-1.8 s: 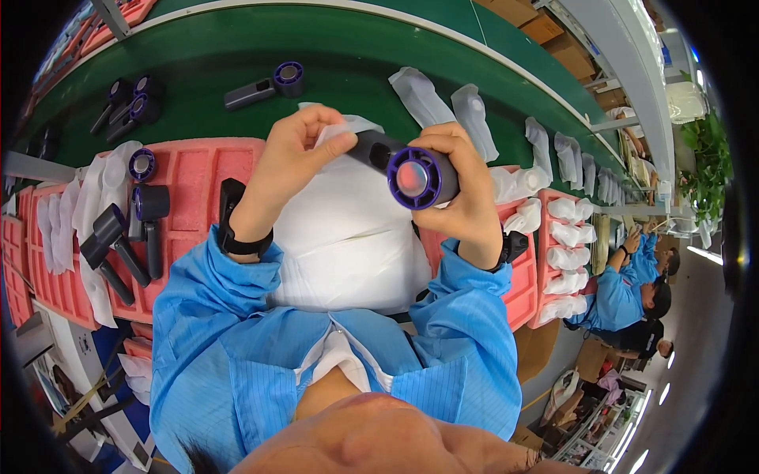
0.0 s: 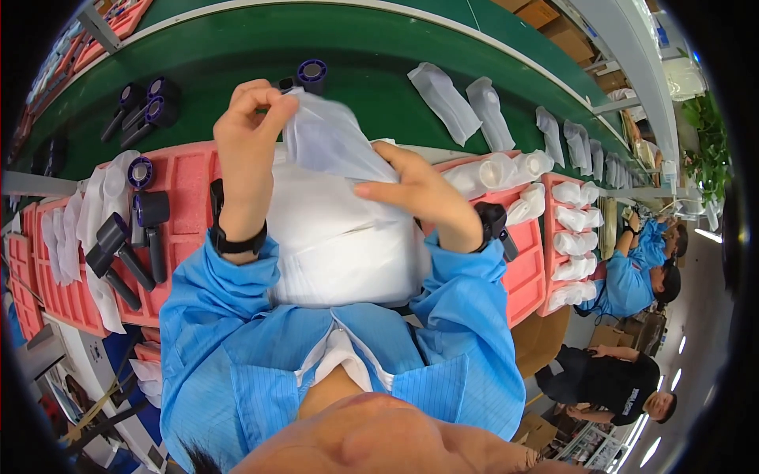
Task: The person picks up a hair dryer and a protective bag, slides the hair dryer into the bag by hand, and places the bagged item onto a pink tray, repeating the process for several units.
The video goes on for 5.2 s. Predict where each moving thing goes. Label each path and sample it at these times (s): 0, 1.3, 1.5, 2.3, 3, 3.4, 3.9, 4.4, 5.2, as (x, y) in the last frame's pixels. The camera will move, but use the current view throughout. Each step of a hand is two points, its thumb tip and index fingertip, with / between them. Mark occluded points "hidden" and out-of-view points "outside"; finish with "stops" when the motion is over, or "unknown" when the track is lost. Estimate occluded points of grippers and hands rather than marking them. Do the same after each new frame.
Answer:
gray hair dryer with purple ring: (336, 145) (446, 97) stops
gray hair dryer with purple ring: (304, 78) (454, 142) (424, 148) (361, 151) (353, 154) (355, 124) (383, 70) (399, 85) (399, 85)
gray hair dryer with purple ring: (151, 120) (151, 120) (151, 120) (151, 120) (151, 120) (151, 120) (151, 120) (169, 116) (469, 159)
translucent white protective bag: (332, 142) (446, 97) stops
translucent white protective bag: hidden (353, 178) (359, 166) (346, 128) (357, 139) (355, 121) (383, 70) (399, 85) (399, 85)
left hand: (319, 122)/(301, 115) (362, 156)/(355, 158) (354, 147)/(349, 148) (343, 150)/(338, 121) (350, 191)/(346, 138) (362, 164)/(347, 137) (368, 155)/(360, 142) (384, 184)/(381, 161) (362, 167)/(357, 165)
right hand: (361, 168)/(370, 141) (455, 159)/(483, 110) (416, 177)/(443, 120) (360, 170)/(352, 111) (353, 188)/(352, 140) (360, 159)/(375, 126) (381, 100)/(396, 90) (213, 117)/(227, 80) (475, 173)/(492, 141)

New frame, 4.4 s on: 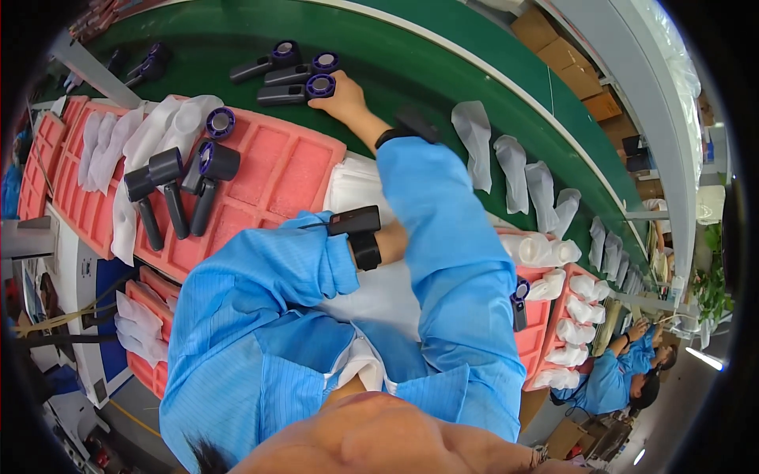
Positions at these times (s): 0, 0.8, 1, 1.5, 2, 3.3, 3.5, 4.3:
gray hair dryer with purple ring: (300, 91) (539, 239) (545, 244) (548, 242) (534, 229) (492, 168) (480, 162) (476, 141)
translucent white protective bag: hidden hidden hidden (444, 226) (443, 217) (460, 160) (456, 159) (474, 140)
left hand: (444, 231)/(450, 210) (432, 209)/(429, 206) (442, 220)/(435, 212) (434, 209)/(431, 204) (431, 197)/(429, 194) (429, 196)/(432, 153) (433, 183)/(424, 150) (451, 210)/(445, 193)
right hand: (307, 106)/(331, 78) (526, 249)/(549, 225) (515, 249)/(538, 224) (512, 253)/(540, 224) (503, 247)/(533, 215) (423, 201)/(437, 166) (430, 189)/(450, 165) (464, 154)/(481, 150)

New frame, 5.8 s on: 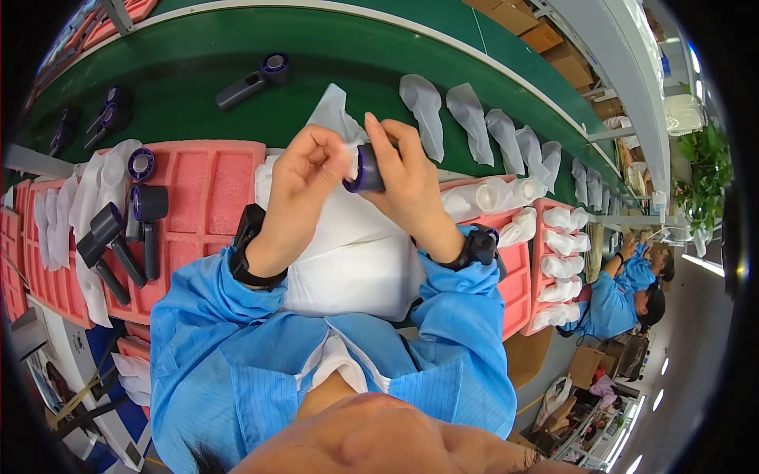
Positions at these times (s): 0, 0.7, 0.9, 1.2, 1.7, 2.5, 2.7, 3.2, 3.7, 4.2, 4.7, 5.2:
gray hair dryer with purple ring: (362, 164) (333, 146) (361, 139) (348, 130) (375, 97) (442, 123) stops
gray hair dryer with purple ring: (256, 79) (256, 79) (256, 79) (256, 79) (256, 79) (307, 82) (423, 118) (431, 188) (369, 153) (380, 140) (366, 142) (343, 155)
translucent white protective bag: (337, 123) (328, 127) (369, 124) (350, 124) (375, 97) (442, 123) stops
translucent white protective bag: hidden hidden hidden hidden hidden hidden (360, 192) (358, 184) (349, 124) (365, 134) (372, 132) (344, 154)
left hand: (347, 160)/(346, 153) (354, 174)/(355, 123) (344, 172)/(336, 117) (353, 161)/(337, 137) (343, 143)/(328, 128) (375, 187)/(369, 175) (370, 179)/(363, 172) (354, 164)/(350, 165) (327, 138)/(330, 130) (365, 193)/(383, 163) (351, 170)/(334, 125) (322, 125)/(310, 117)
right hand: (360, 179)/(362, 124) (345, 181)/(368, 114) (349, 193)/(348, 146) (356, 162)/(369, 137) (370, 139)/(382, 125) (319, 92)/(333, 60) (424, 128)/(445, 88) (421, 202)/(441, 155) (362, 170)/(367, 108) (356, 162)/(389, 99) (357, 184)/(363, 143) (359, 175)/(363, 151)

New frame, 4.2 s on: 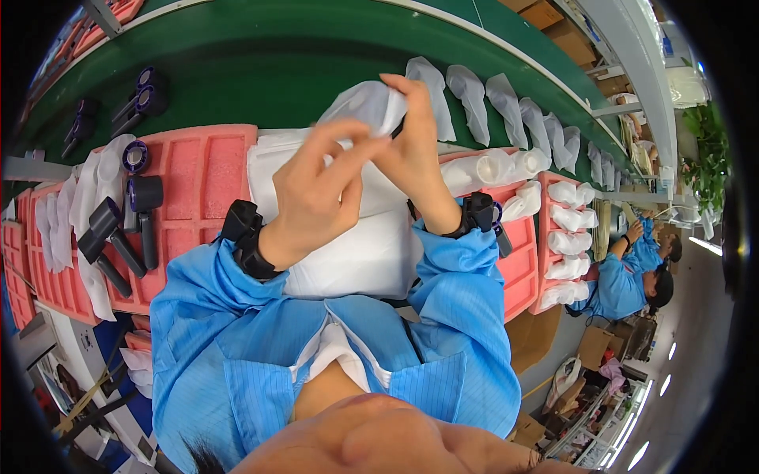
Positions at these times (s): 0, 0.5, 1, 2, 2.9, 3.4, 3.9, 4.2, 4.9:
gray hair dryer with purple ring: (370, 113) (359, 117) (337, 132) (418, 75) stops
gray hair dryer with purple ring: (146, 210) (146, 210) (146, 210) (134, 211) (413, 167) (486, 128) (429, 153) (374, 154) (291, 123)
translucent white protective bag: (361, 110) (368, 108) (340, 133) (418, 75) stops
translucent white protective bag: hidden hidden hidden hidden (333, 167) (327, 139) (326, 120) (319, 122) (270, 92)
left hand: (363, 171)/(379, 138) (346, 147)/(325, 102) (315, 104)/(302, 96) (380, 151)/(375, 142) (345, 137)/(345, 137) (329, 121)/(331, 121) (329, 125)/(333, 127) (323, 118)/(330, 117) (324, 133)/(326, 120)
right hand: (353, 140)/(383, 74) (356, 162)/(360, 120) (358, 153)/(361, 129) (163, 198)/(162, 163) (435, 195)/(428, 137) (490, 162)/(526, 118) (441, 188)/(462, 144) (402, 180)/(398, 137) (333, 148)/(323, 89)

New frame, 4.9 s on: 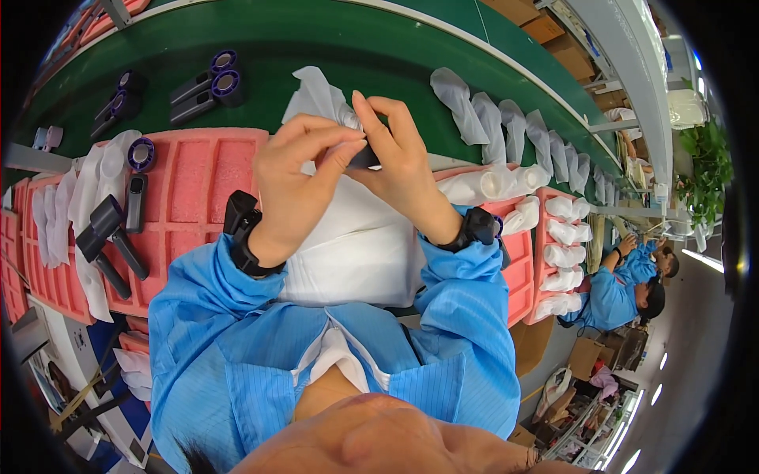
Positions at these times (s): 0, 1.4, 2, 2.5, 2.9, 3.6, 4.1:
gray hair dryer with purple ring: (358, 142) (371, 120) (414, 77) (447, 98) stops
gray hair dryer with purple ring: (210, 95) (210, 95) (210, 95) (255, 96) (472, 140) (462, 201) (417, 160)
translucent white protective bag: (320, 104) (376, 118) (414, 77) (447, 98) stops
translucent white protective bag: hidden hidden hidden hidden (365, 182) (373, 169) (327, 80)
left hand: (350, 149)/(353, 135) (363, 160)/(349, 146) (383, 169)/(372, 156) (379, 177)/(380, 160) (369, 166)/(361, 163) (361, 151)/(353, 153) (324, 113)/(323, 116)
right hand: (352, 163)/(351, 104) (363, 163)/(376, 127) (410, 102)/(425, 93) (266, 102)/(284, 68) (466, 154)/(490, 119) (444, 216)/(474, 165) (383, 177)/(414, 141)

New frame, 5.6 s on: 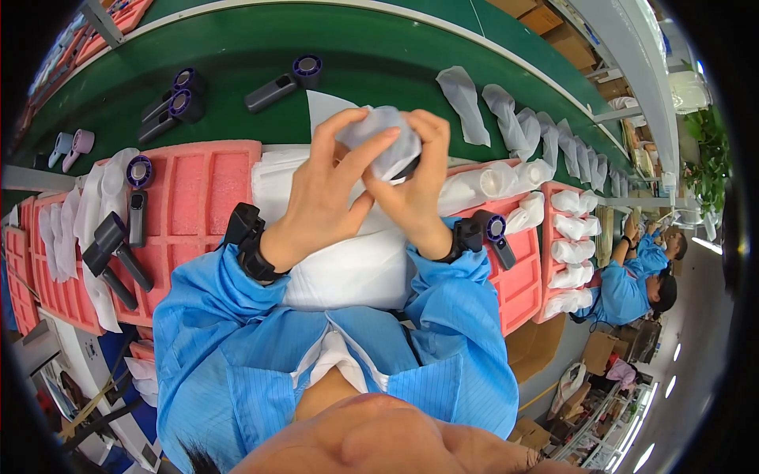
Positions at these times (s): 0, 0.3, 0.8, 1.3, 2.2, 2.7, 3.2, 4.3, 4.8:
gray hair dryer with purple ring: (385, 148) (338, 153) (355, 125) (405, 83) (429, 95) (460, 113) stops
gray hair dryer with purple ring: (287, 83) (287, 83) (287, 83) (287, 83) (396, 90) (503, 180) (388, 160) (364, 163) (353, 129)
translucent white protective bag: (370, 133) (342, 140) (360, 123) (405, 83) (429, 95) (460, 113) stops
translucent white protective bag: hidden hidden hidden hidden hidden (369, 183) (341, 137) (353, 154) (360, 122)
left hand: (376, 187)/(384, 140) (344, 191)/(343, 138) (350, 162)/(335, 144) (367, 155)/(355, 138) (384, 185)/(380, 173) (366, 168)/(364, 167) (326, 131)/(332, 126) (369, 172)/(377, 129) (345, 157)/(322, 118)
right hand: (360, 161)/(407, 110) (345, 182)/(366, 127) (352, 163)/(368, 126) (403, 115)/(419, 104) (405, 99)/(424, 57) (491, 183)/(515, 140) (383, 175)/(391, 130) (349, 200)/(377, 129) (369, 158)/(381, 131)

